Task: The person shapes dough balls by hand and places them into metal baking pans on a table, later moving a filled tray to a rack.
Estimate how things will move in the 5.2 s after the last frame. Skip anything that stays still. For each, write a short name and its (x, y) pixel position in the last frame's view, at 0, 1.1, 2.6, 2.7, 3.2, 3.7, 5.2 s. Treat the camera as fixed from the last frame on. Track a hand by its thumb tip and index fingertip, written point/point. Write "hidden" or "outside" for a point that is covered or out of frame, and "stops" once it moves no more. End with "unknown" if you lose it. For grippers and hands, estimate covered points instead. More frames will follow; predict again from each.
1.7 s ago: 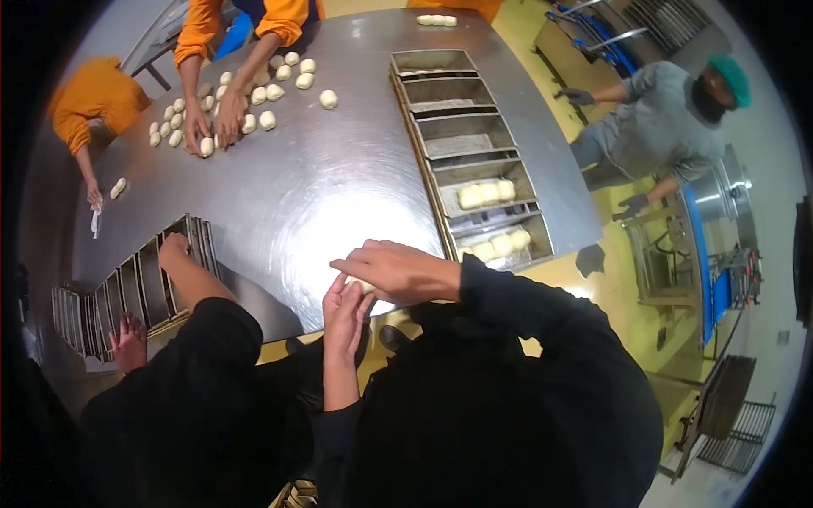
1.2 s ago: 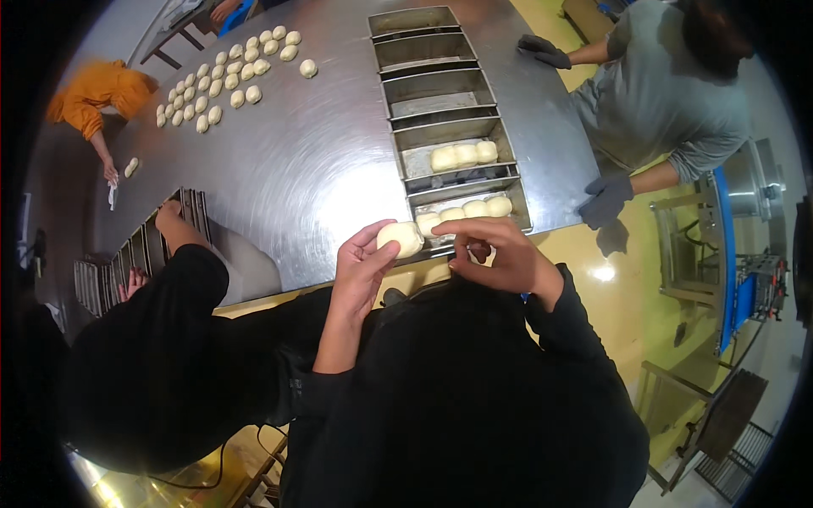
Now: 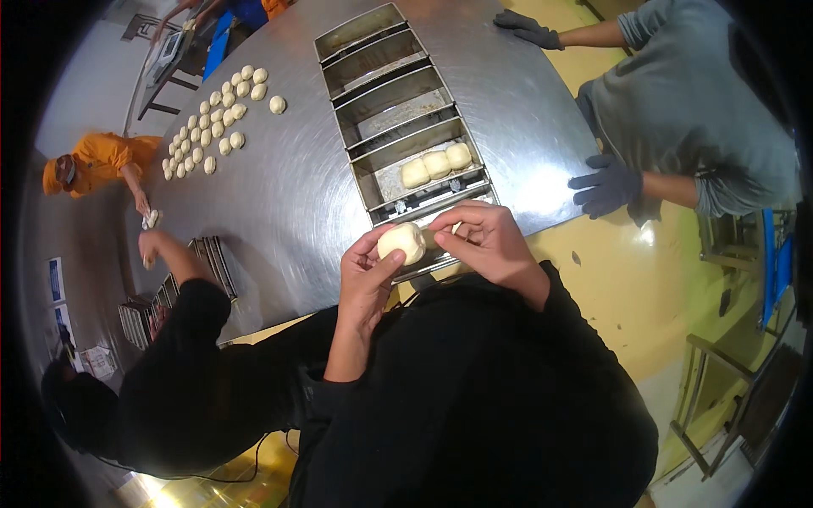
pale dough ball: (401, 244) (413, 234) (425, 230) (437, 232) (454, 219) (445, 234) (414, 244)
left hand: (402, 252)/(395, 223) (412, 244)/(402, 215) (423, 236)/(417, 212) (432, 238)/(421, 209) (426, 256)/(422, 231) (429, 259)/(433, 237) (387, 259)/(385, 238)
right hand: (442, 240)/(434, 232) (433, 233)/(426, 224) (456, 245)/(443, 192) (449, 257)/(432, 198) (454, 242)/(442, 201) (440, 256)/(425, 220) (413, 263)/(395, 231)

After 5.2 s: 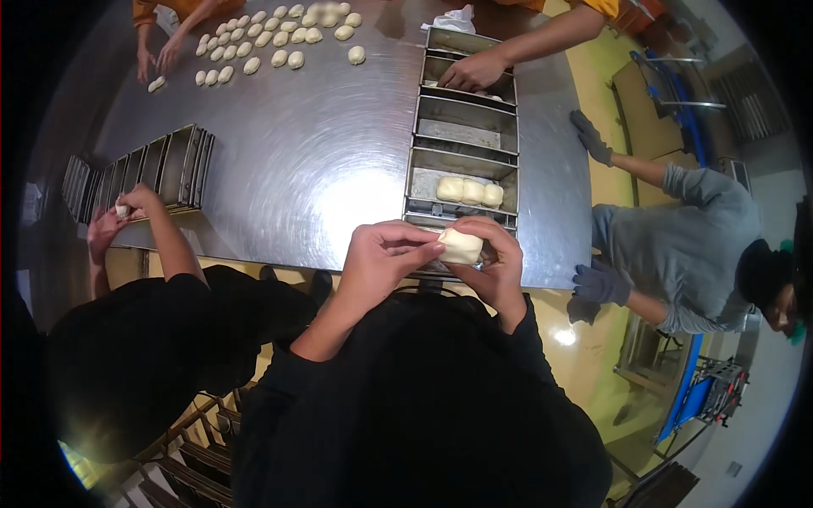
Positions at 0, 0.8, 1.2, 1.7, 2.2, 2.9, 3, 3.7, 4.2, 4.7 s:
pale dough ball: (460, 246) (459, 243) (457, 246) (451, 251) (441, 255) (398, 251) (399, 239) (436, 257) (435, 259) (419, 241)
left hand: (431, 247)/(435, 228) (425, 234)/(425, 227) (422, 241)/(424, 235) (419, 242)/(423, 236) (411, 237)/(415, 230) (387, 244)/(385, 232) (376, 233)/(376, 223) (420, 238)/(421, 233) (411, 254)/(415, 244) (415, 236)/(423, 234)
right hand: (445, 262)/(452, 227) (441, 263)/(451, 225) (438, 263)/(451, 224) (430, 269)/(442, 229) (422, 272)/(429, 234) (405, 270)/(414, 235) (398, 266)/(405, 231) (435, 287)/(450, 254) (429, 272)/(437, 239) (424, 256)/(431, 199)

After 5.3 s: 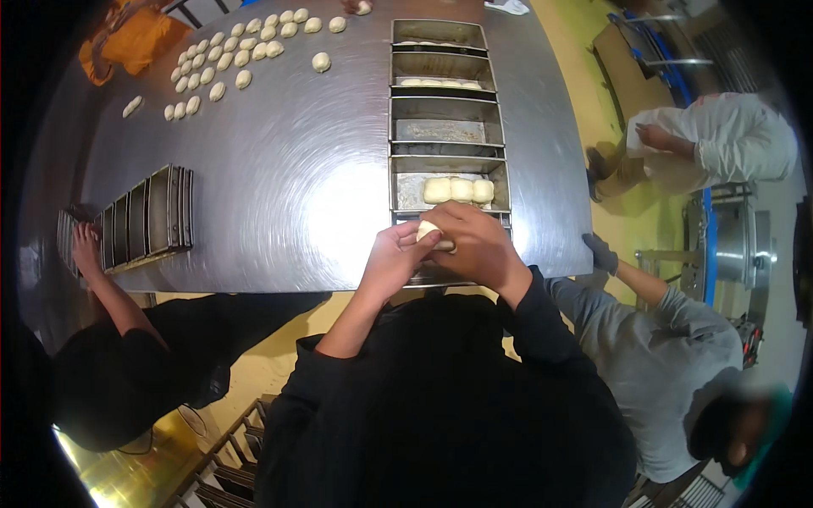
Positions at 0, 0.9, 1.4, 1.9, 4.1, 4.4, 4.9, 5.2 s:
pale dough ball: (429, 234) (415, 203) (408, 188) (409, 189) (406, 190) (403, 190) (413, 188) (415, 189)
left hand: (433, 235)/(432, 222) (328, 253)/(332, 248) (333, 237)/(334, 230) (348, 252)/(349, 243) (409, 196)/(407, 184) (406, 200)/(399, 186) (429, 190)/(419, 178) (434, 191)/(426, 182)
right hand: (430, 251)/(428, 218) (417, 205)/(426, 187) (427, 182)/(430, 168) (429, 194)/(433, 187) (548, 245)/(549, 238) (551, 246)/(552, 237) (554, 252)/(557, 240) (554, 258)/(557, 247)

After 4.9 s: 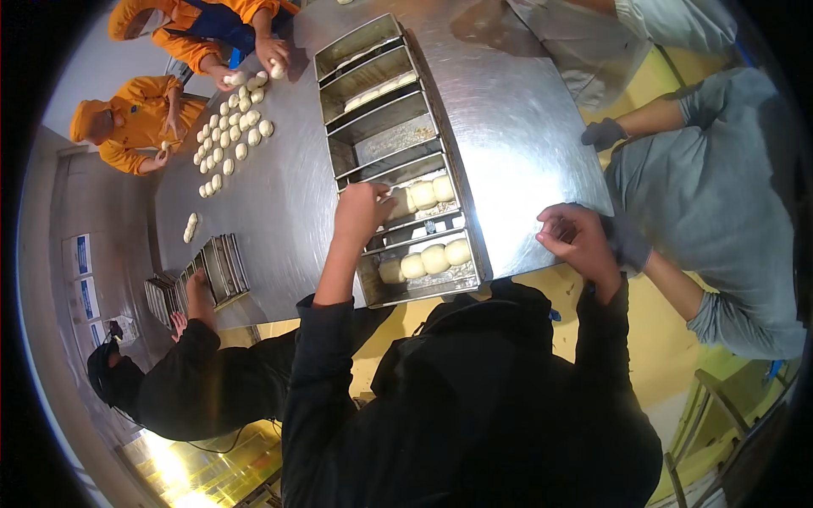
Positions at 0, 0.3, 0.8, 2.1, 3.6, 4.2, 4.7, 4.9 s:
pale dough ball: hidden hidden (289, 115) (289, 115) (259, 145) (308, 276) (357, 289) (353, 290)
left hand: (396, 205)/(386, 195) (406, 202)/(398, 194) (377, 199)/(370, 197) (304, 292)/(299, 284) (299, 283)/(299, 278) (309, 283)/(317, 266) (342, 288)/(353, 275) (335, 292)/(352, 275)
right hand: (541, 237)/(542, 222) (542, 244)/(544, 230) (542, 256)/(544, 241) (231, 173)/(228, 159) (262, 156)/(263, 143) (310, 295)/(285, 278) (394, 314)/(376, 291) (396, 332)/(368, 301)

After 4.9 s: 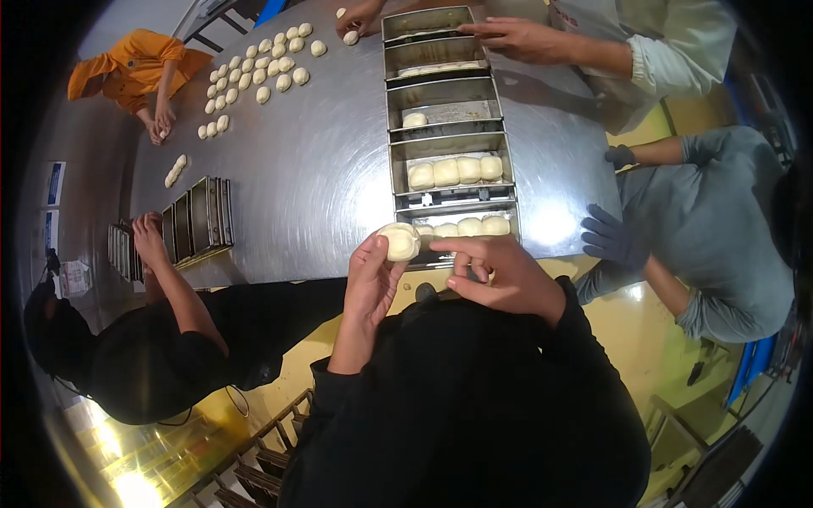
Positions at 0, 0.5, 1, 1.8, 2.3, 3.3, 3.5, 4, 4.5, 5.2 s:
pale dough ball: (398, 241) (377, 268) (377, 275) (374, 292) (376, 300) (385, 307) (388, 308) (402, 290) (406, 288) (397, 315)
left hand: (380, 239)/(396, 227) (381, 274)/(384, 250) (379, 286)/(379, 263) (377, 302)/(378, 279) (373, 302)/(382, 283) (375, 309)/(391, 293) (378, 311)/(392, 293) (399, 310)/(385, 271) (385, 309)/(380, 291) (386, 324)/(391, 311)
right hand: (457, 283)/(434, 246) (413, 314)/(390, 274) (400, 297)/(392, 270) (383, 314)/(390, 293) (396, 303)/(397, 293) (401, 320)/(393, 285) (406, 317)/(399, 281) (406, 303)/(401, 276) (410, 297)/(405, 265) (400, 322)/(393, 293)

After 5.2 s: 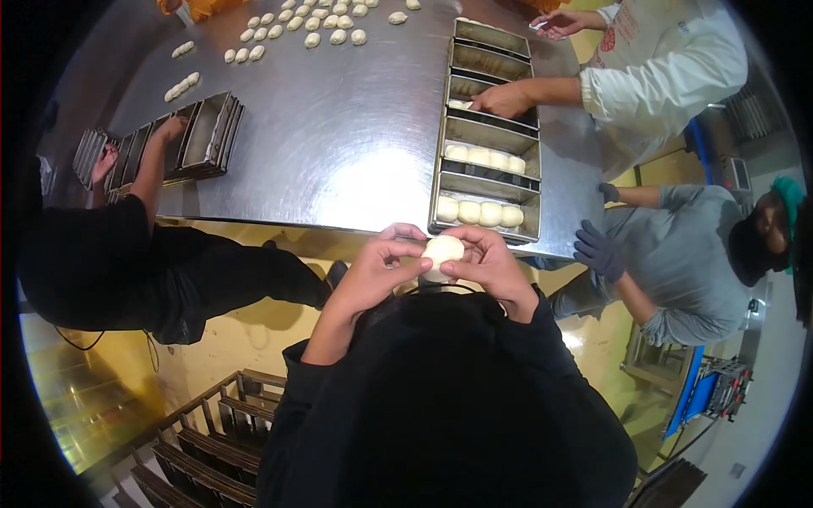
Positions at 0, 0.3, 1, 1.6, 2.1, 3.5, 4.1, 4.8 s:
pale dough ball: (442, 257) (442, 255) (439, 255) (436, 252) (458, 271) (464, 270) (471, 270) (426, 255)
left hand: (428, 265)/(431, 255) (422, 255)/(428, 247) (421, 260)/(420, 249) (408, 248)/(410, 230) (441, 272)/(438, 247) (425, 260)/(427, 249) (448, 279)/(454, 262) (412, 250)/(421, 237)
right hand: (444, 264)/(438, 237) (445, 264)/(439, 239) (439, 263)/(438, 236) (439, 260)/(435, 235) (470, 279)/(454, 246) (464, 286)/(461, 251) (464, 287)/(464, 252) (419, 278)/(433, 228)

